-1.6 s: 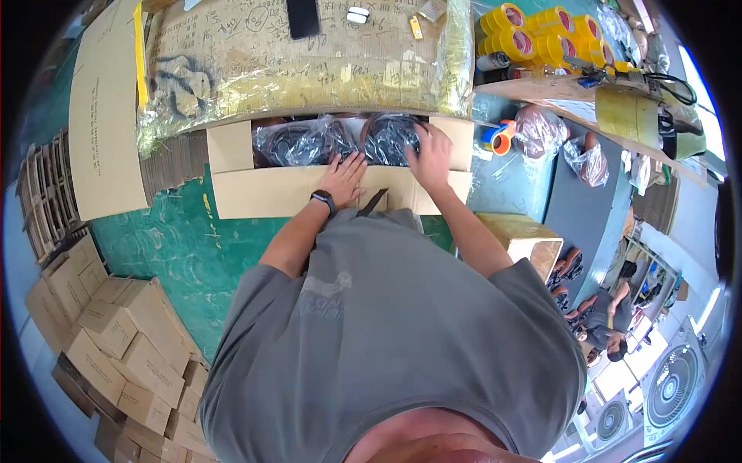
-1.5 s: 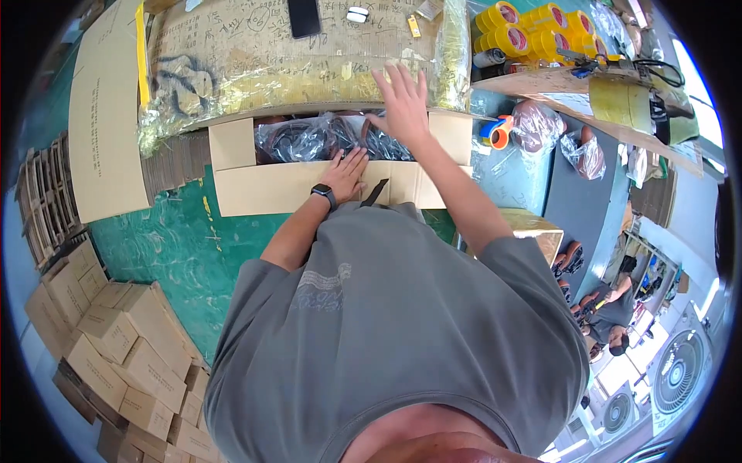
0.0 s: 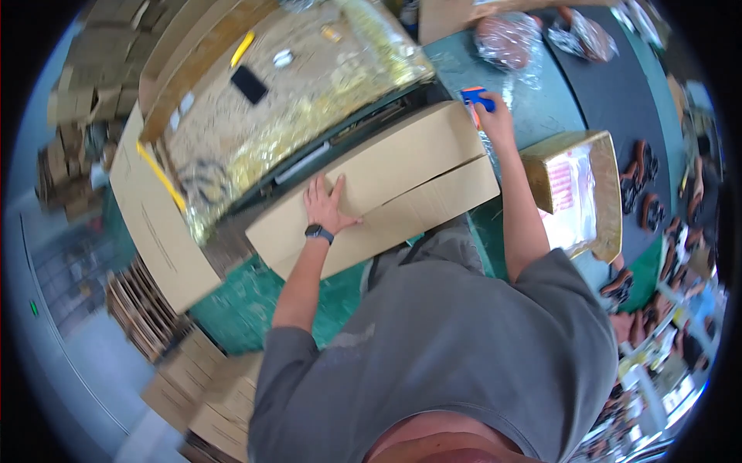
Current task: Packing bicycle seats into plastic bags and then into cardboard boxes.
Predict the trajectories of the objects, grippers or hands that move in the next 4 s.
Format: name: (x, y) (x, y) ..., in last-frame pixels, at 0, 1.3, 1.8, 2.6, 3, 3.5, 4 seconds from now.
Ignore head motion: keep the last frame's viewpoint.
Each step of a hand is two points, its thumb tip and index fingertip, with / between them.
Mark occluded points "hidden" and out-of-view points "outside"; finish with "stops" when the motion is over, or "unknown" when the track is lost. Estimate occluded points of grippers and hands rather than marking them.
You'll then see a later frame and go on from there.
blue and orange tape dispenser: (477, 104) (349, 167) (350, 162) (352, 158) (326, 147) (372, 235) (383, 244)
left hand: (360, 220)/(341, 173) (344, 184)/(324, 152) (338, 155)/(338, 143) (336, 200)/(324, 156) (356, 232)/(329, 189) (343, 206)/(314, 165) (349, 189)/(325, 164)
right hand: (472, 104)/(482, 95) (380, 158)/(361, 154) (379, 155)/(359, 153) (376, 153)/(356, 154) (318, 135)/(333, 129) (362, 236)/(370, 220) (370, 238)/(382, 231)

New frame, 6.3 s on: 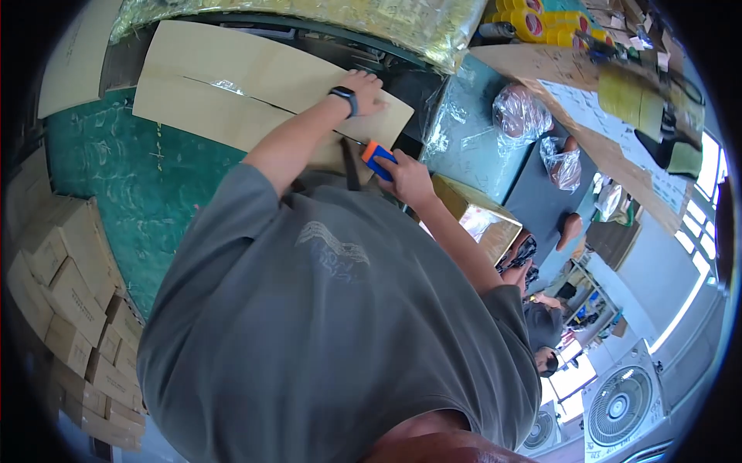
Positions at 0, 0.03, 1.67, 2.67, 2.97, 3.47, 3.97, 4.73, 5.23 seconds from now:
cardboard box filled with bicycle seats: (272, 104) (272, 104) (255, 112) (154, 193) (114, 231) (52, 261) (23, 256) hidden (27, 297)
blue and orange tape dispenser: (379, 160) (379, 159) (456, 146) stops
left hand: (382, 107)/(377, 86) (381, 107)/(376, 87) (187, 60)/(167, 51) (96, 169)/(110, 172) (89, 221)/(101, 219) (51, 276)/(60, 269) unknown

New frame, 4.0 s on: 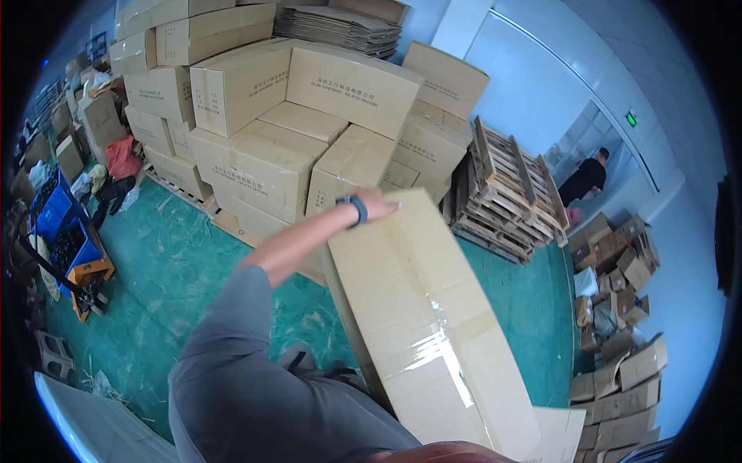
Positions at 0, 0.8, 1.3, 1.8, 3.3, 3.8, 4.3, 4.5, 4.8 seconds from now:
cardboard box filled with bicycle seats: (427, 330) (360, 94) (358, 98) (338, 96) hidden hidden hidden hidden hidden
empty foldable cardboard box: (559, 434) (559, 434) (559, 434) (559, 434) outside outside outside hidden hidden
left hand: (404, 205)/(378, 203) (375, 71)/(365, 62) (333, 107)/(326, 114) (326, 109)/(317, 119) (465, 461)/(482, 462) outside outside outside outside
right hand: (454, 238)/(436, 223) (396, 131)/(383, 131) (382, 117)/(370, 121) unknown

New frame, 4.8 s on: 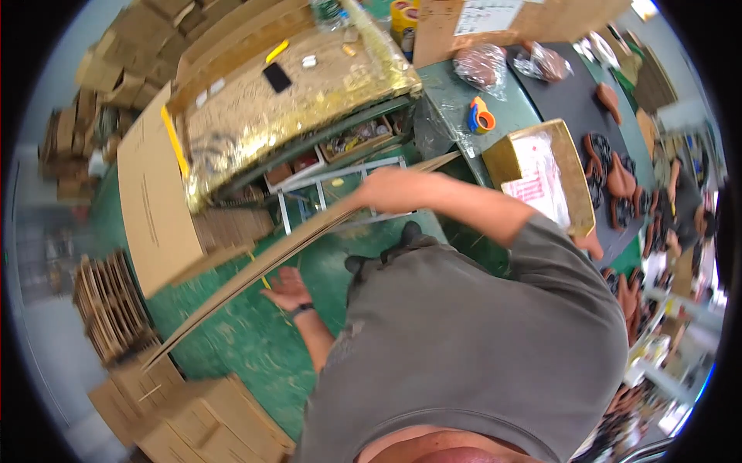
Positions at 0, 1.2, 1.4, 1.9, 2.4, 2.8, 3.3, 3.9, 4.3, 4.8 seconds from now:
empty foldable cardboard box: (296, 245) (319, 190) (319, 191) (332, 188) (352, 182) (341, 194) (356, 185) stops
blue and orange tape dispenser: (480, 117) (480, 117) (480, 117) (480, 117) (485, 119) (486, 108) (330, 153) (304, 126) (309, 126) (351, 209)
left hand: (260, 293)/(266, 277) (263, 281)/(242, 260) (266, 286)/(268, 265) (279, 221)/(250, 195) (297, 194)/(284, 169) (305, 194)/(281, 157) (304, 187)/(280, 154) (302, 186)/(277, 156) (309, 193)/(285, 158) (312, 183)/(289, 152)
right hand: (370, 209)/(342, 214) (380, 123)/(397, 105) (386, 165)/(395, 141) (324, 149)/(320, 133) (469, 119)/(482, 110) (494, 100)/(503, 97) (314, 132)/(319, 136) (289, 116)/(299, 118) (290, 131)/(301, 128) (339, 209)/(347, 194)

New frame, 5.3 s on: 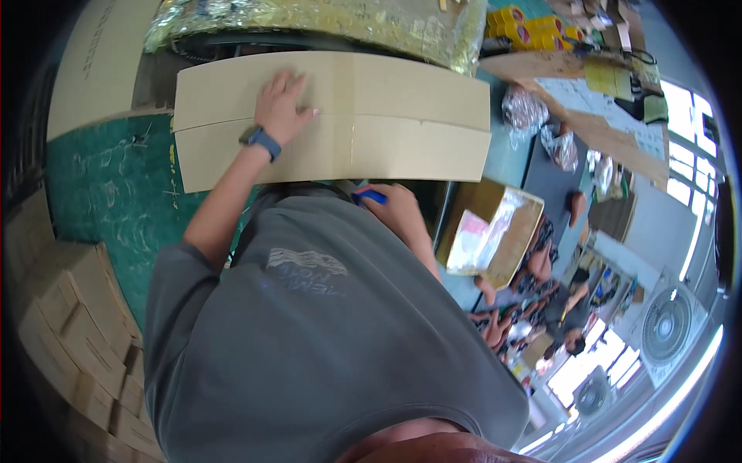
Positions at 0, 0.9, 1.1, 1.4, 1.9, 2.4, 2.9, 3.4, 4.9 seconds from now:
empty foldable cardboard box: (334, 118) (334, 118) (334, 118) (334, 118) (334, 118) (334, 118) (330, 110) (355, 122) (507, 140)
blue and orange tape dispenser: (370, 197) (202, 129) (211, 121) (302, 101) (459, 114) (472, 127) (499, 127) hidden (495, 127)
left hand: (321, 119)/(314, 80) (161, 132)/(164, 126) (181, 132)/(176, 139) (187, 91)/(185, 117) (398, 76)/(362, 60) (400, 82)/(370, 62) (210, 103)/(173, 124) (20, 249)/(26, 215) (479, 264)/(475, 260)
right hand: (367, 200)/(375, 184) (214, 141)/(202, 127) (217, 134)/(209, 120) (316, 116)/(303, 98) (478, 128)/(471, 114) (475, 134)/(472, 122) (489, 107)/(487, 107) (642, 247)/(633, 202) (482, 306)/(496, 304)

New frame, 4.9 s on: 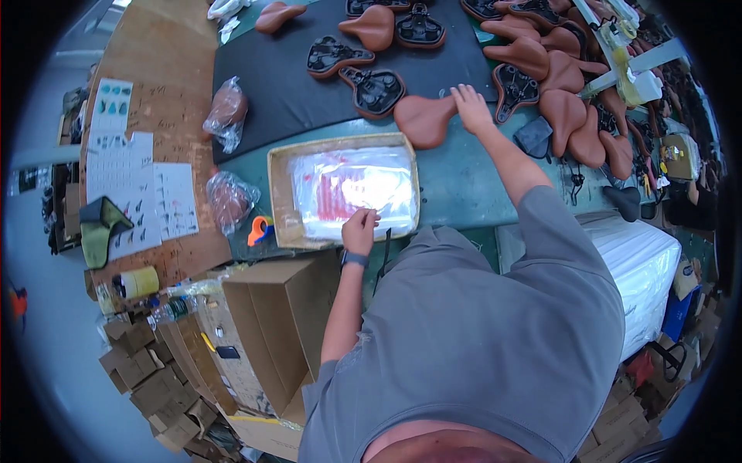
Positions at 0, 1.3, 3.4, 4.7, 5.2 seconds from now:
brown bicycle seat: (424, 118) (458, 189) (381, 163) (233, 135) (235, 161)
brown bicycle seat: (374, 90) (374, 90) (374, 90) (374, 90) (466, 182)
clear plastic bag: (354, 191) (354, 191) (336, 188) (240, 132) (236, 164)
left hand: (374, 213)/(375, 214) (457, 177)/(457, 157) (356, 188)/(358, 189) (300, 139)/(299, 136) (403, 179)/(401, 181)
right hand: (469, 112)/(458, 89) (454, 227)/(475, 211) (380, 210)/(383, 187) (391, 60)/(388, 79) (457, 208)/(477, 188)

